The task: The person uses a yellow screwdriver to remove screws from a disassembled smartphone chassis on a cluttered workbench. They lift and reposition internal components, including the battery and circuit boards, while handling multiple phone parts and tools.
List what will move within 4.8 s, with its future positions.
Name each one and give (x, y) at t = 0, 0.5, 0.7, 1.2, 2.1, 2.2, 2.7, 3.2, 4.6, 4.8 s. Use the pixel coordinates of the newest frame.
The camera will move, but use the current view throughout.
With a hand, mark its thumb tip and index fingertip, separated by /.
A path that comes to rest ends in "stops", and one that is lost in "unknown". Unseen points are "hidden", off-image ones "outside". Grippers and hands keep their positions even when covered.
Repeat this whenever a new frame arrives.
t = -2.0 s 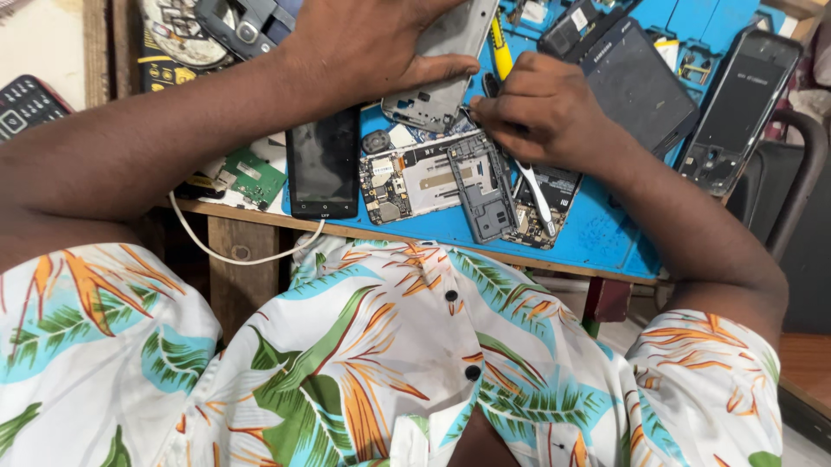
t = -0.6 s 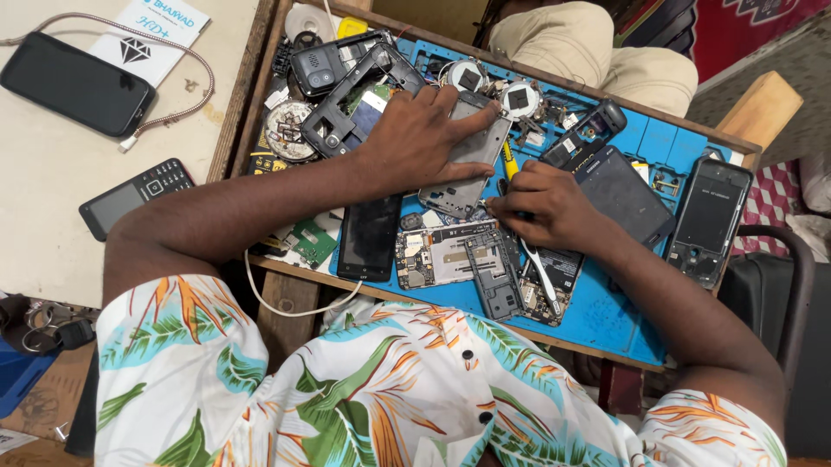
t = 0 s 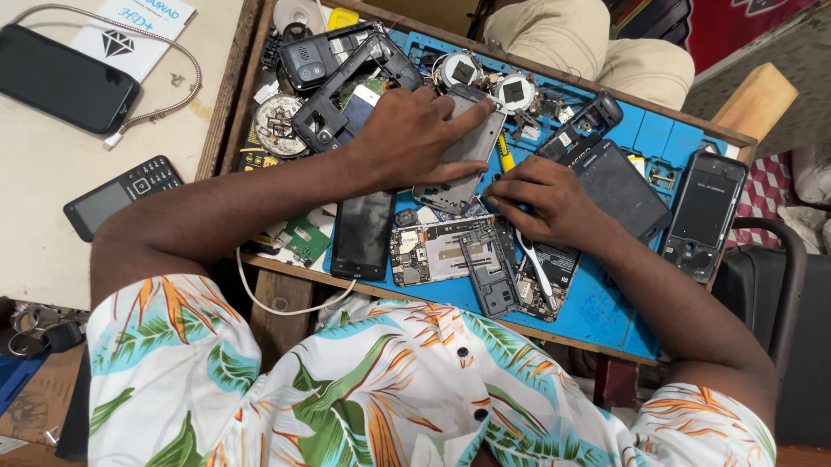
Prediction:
left hand: (482, 171)/(488, 105) (458, 193)/(468, 182) (463, 194)/(469, 183) (464, 191)/(468, 182) (457, 196)/(466, 180) (458, 197)/(465, 180) (457, 196)/(468, 179) (457, 193)/(468, 177) (461, 190)/(470, 173) (463, 183)/(471, 167)

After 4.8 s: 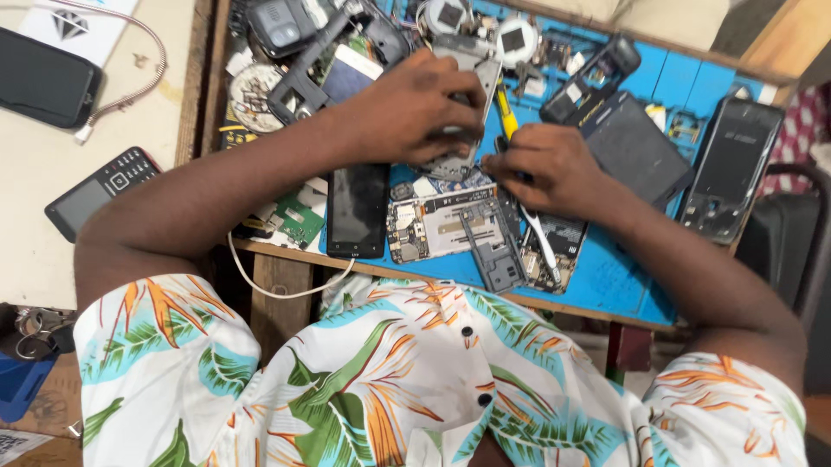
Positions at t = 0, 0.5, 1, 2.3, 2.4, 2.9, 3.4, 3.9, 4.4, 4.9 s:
grey metal phone chassis: (460, 114) (458, 109) (456, 113) (442, 116) (441, 115) (436, 115) stops

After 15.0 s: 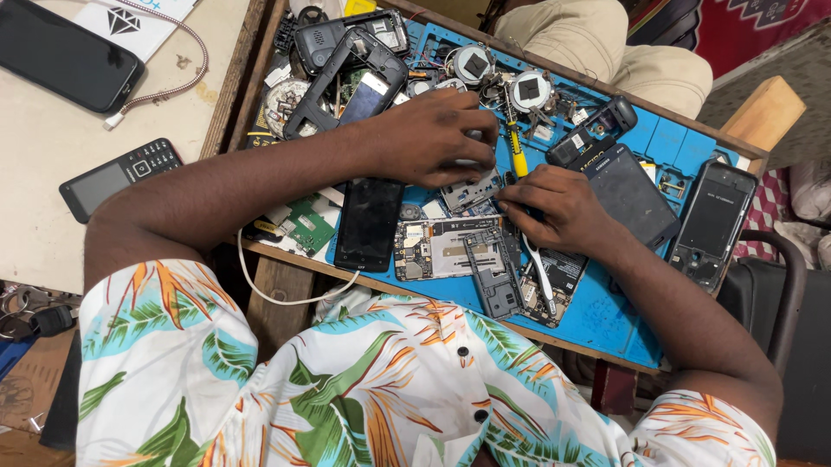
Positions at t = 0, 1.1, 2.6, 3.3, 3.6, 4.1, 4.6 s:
grey metal phone chassis: (456, 149) (456, 151) (454, 176) stops
left hand: (473, 184)/(479, 171) (474, 186)/(479, 173) (455, 207)/(480, 173) (458, 208)/(480, 177) stops

